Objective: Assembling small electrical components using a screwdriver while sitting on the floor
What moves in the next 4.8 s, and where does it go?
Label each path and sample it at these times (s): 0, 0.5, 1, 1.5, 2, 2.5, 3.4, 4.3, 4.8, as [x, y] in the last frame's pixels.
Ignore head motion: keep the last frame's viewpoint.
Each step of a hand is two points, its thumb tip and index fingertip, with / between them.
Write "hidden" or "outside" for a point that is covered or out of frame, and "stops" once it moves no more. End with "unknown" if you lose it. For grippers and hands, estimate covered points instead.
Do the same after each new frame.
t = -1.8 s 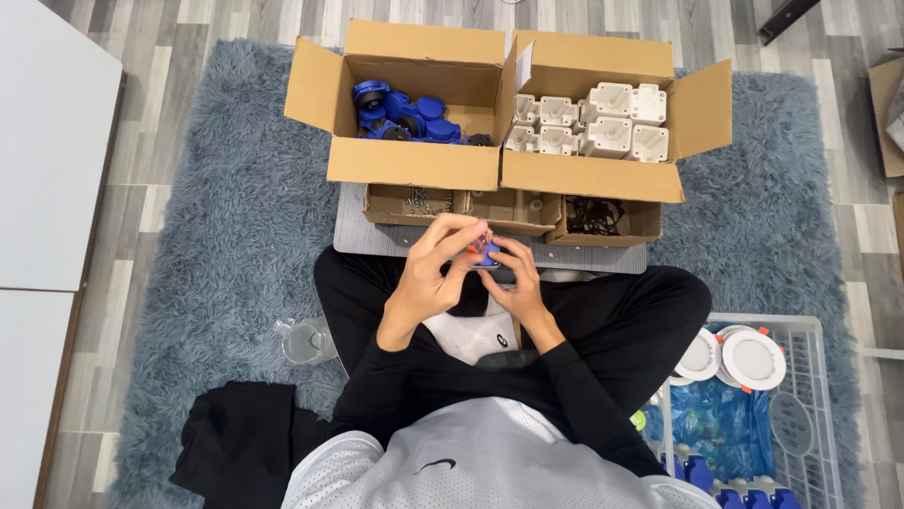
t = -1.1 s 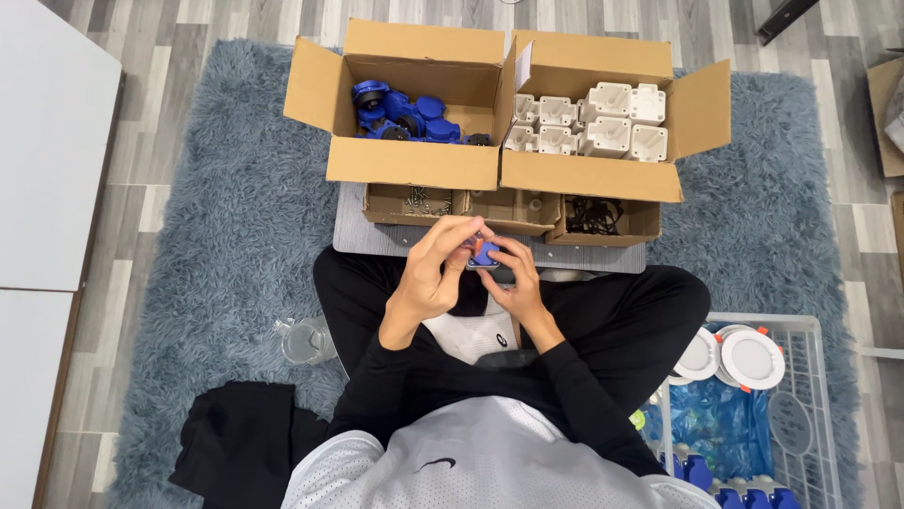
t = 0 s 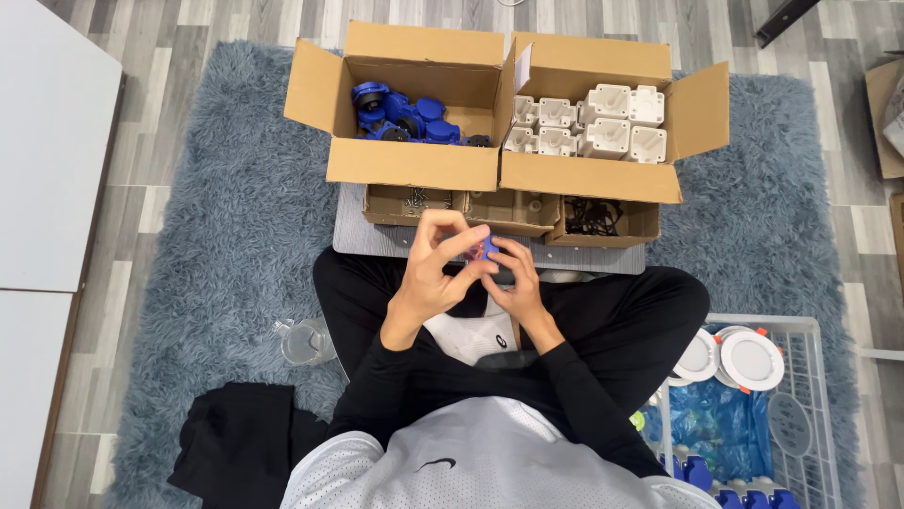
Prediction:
orange-handled screwdriver: [475, 249] [477, 252] [478, 250] [475, 247] [477, 244] [476, 244] [352, 213] [390, 202] [340, 230]
left hand: [494, 265]/[490, 227] [498, 274]/[494, 230] [488, 264]/[493, 228] [475, 251]/[492, 225] [496, 270]/[492, 224] [490, 266]/[490, 224] [368, 214]/[290, 200] [403, 204]/[366, 185] [353, 226]/[256, 220]

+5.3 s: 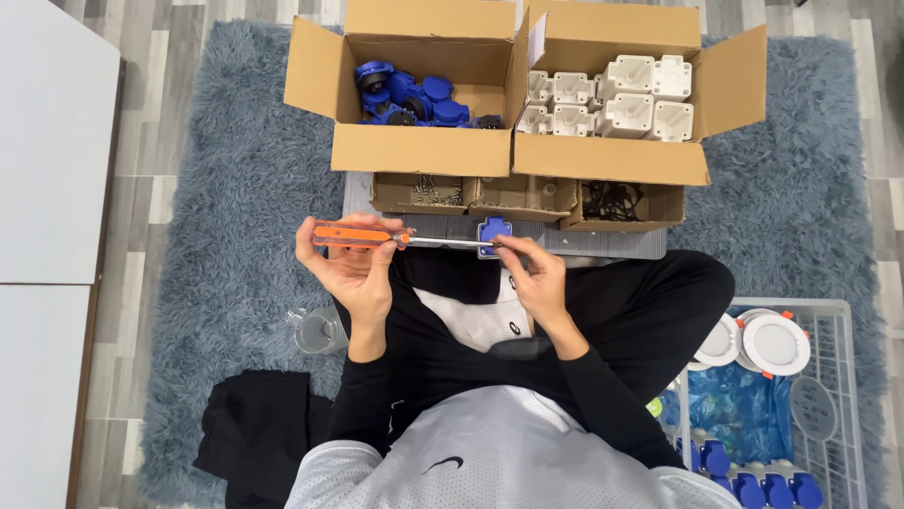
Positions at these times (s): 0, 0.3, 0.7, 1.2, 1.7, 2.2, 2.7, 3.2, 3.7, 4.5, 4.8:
orange-handled screwdriver: [384, 238] [385, 239] [392, 238] [360, 227] [371, 224] [398, 202] [435, 206] [462, 203] [470, 211] [478, 221] [478, 220]
left hand: [395, 237]/[304, 215] [398, 238]/[308, 217] [403, 240]/[316, 218] [371, 227]/[275, 215] [387, 227]/[302, 206] [420, 216]/[360, 182] [451, 217]/[410, 177] [487, 215]/[469, 172] [488, 225]/[481, 186] [473, 220]/[486, 186] [481, 218]/[486, 185]
right hand: [498, 251]/[496, 237] [507, 249]/[511, 234] [506, 252]/[510, 240] [479, 252]/[482, 239] [479, 254]/[479, 254] [484, 254]/[487, 256] [480, 253]/[482, 254] [482, 255]/[484, 256] stops

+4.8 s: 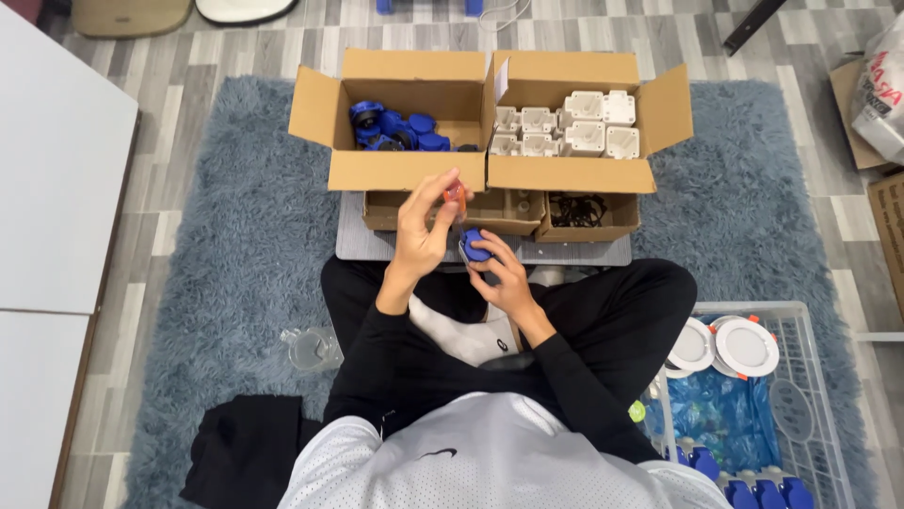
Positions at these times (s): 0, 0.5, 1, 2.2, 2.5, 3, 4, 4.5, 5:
left hand: [458, 202]/[462, 171] [456, 205]/[472, 174] [460, 203]/[481, 178] [472, 219]/[467, 184] [454, 205]/[470, 178] [467, 215]/[460, 180] [462, 206]/[467, 176] [462, 208]/[465, 176] [472, 214]/[467, 182]

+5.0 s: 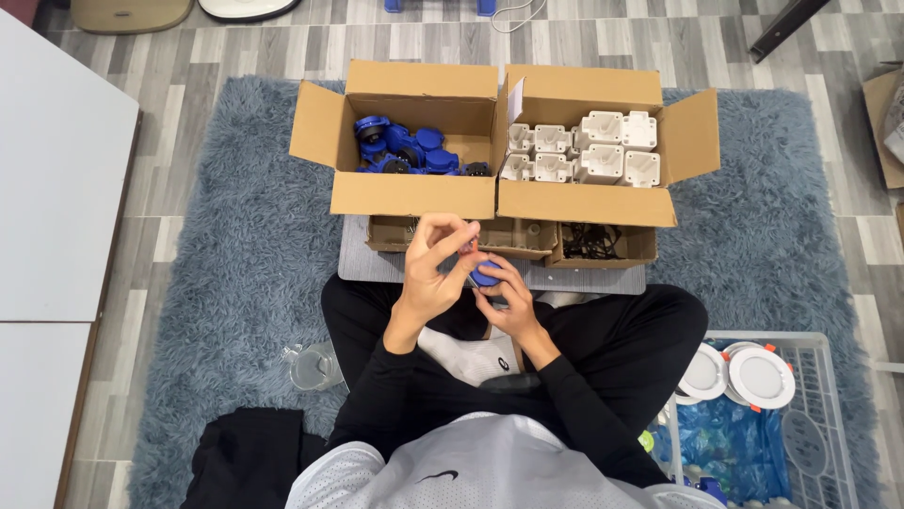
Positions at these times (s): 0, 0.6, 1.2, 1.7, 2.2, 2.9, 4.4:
orange-handled screwdriver: [470, 245] [468, 245] [467, 251] [465, 253] [464, 251] [446, 272] [470, 364]
white socket box with blue cap: [484, 273] [483, 271] [485, 271] [483, 271] [484, 272] [484, 270] [486, 318]
left hand: [486, 253]/[482, 223] [475, 249]/[482, 218] [480, 262]/[480, 222] [484, 264]/[478, 226] [482, 261]/[477, 223] [462, 282]/[438, 249] [458, 308]/[479, 299]
right hand: [474, 286]/[481, 289] [474, 287]/[481, 290] [473, 288]/[481, 291] [473, 288]/[481, 291] [473, 288]/[481, 292] [475, 288]/[482, 291] [481, 336]/[486, 292]

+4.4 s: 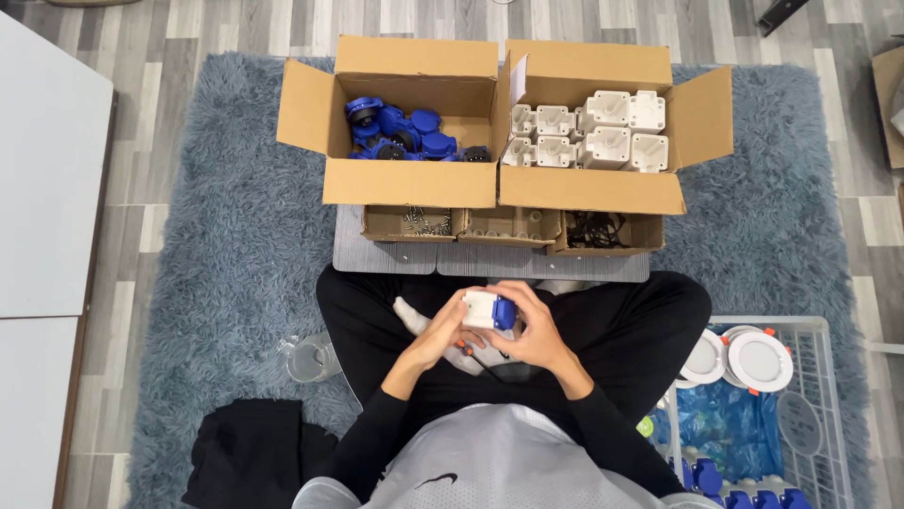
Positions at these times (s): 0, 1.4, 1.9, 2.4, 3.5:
white socket box with blue cap: [489, 311] [491, 310] [490, 315] [501, 314] [672, 370]
left hand: [459, 301]/[481, 289] [491, 335]/[487, 297] [468, 297]/[484, 294] [499, 345]/[494, 293] [534, 375]/[554, 358]
right hand: [483, 330]/[488, 286] [505, 312]/[496, 292] [493, 335]/[491, 307] [510, 314]/[508, 289] [663, 389]/[686, 354]

